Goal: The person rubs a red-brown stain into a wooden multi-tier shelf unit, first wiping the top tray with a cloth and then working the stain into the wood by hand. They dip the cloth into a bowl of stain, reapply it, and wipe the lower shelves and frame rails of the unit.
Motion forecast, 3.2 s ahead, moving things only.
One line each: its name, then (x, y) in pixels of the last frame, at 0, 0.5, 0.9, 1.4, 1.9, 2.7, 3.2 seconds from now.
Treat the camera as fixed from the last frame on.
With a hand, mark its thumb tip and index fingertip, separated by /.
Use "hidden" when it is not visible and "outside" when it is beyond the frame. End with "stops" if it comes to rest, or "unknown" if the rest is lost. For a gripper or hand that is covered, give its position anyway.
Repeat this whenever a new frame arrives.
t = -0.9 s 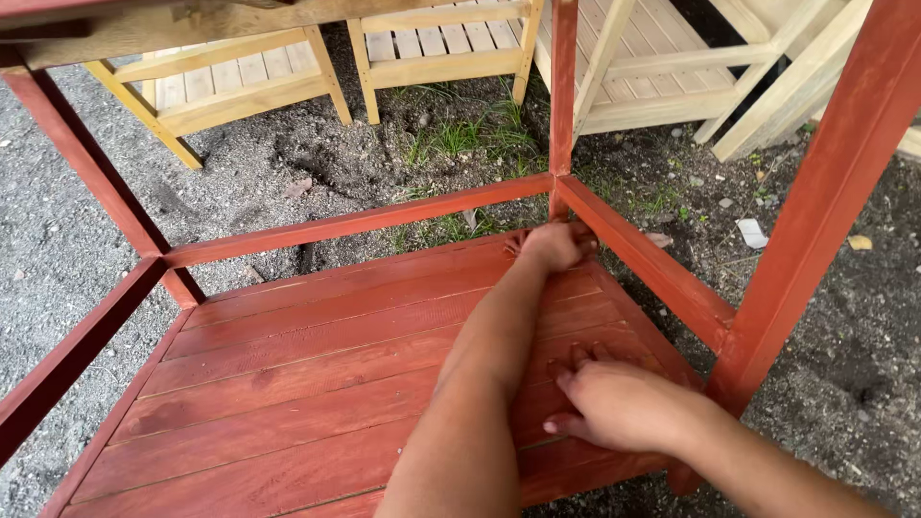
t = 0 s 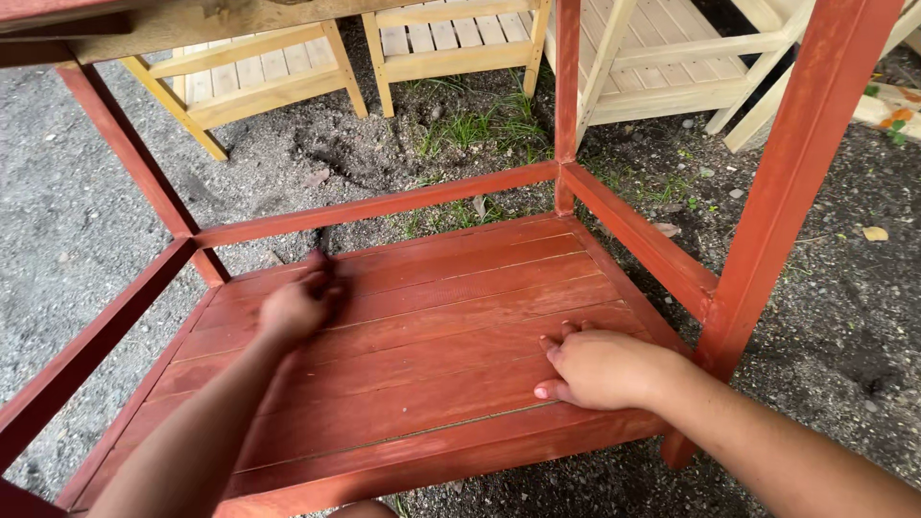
red-stained cloth: (319, 276) (562, 239) (450, 276) (219, 321) (600, 269) (196, 348) (503, 290)
left hand: (341, 289)/(334, 272) (638, 251)/(653, 224) (454, 293)/(449, 284) (262, 311)/(248, 293) (618, 290)/(610, 274) (229, 354)/(215, 340) (522, 305)/(519, 295)
right hand: (545, 391)/(554, 342) (551, 400)/(569, 361) (549, 395)/(558, 349) (562, 383)/(556, 339) (571, 378)/(589, 336) (505, 366)/(510, 320) (593, 323)/(582, 275)

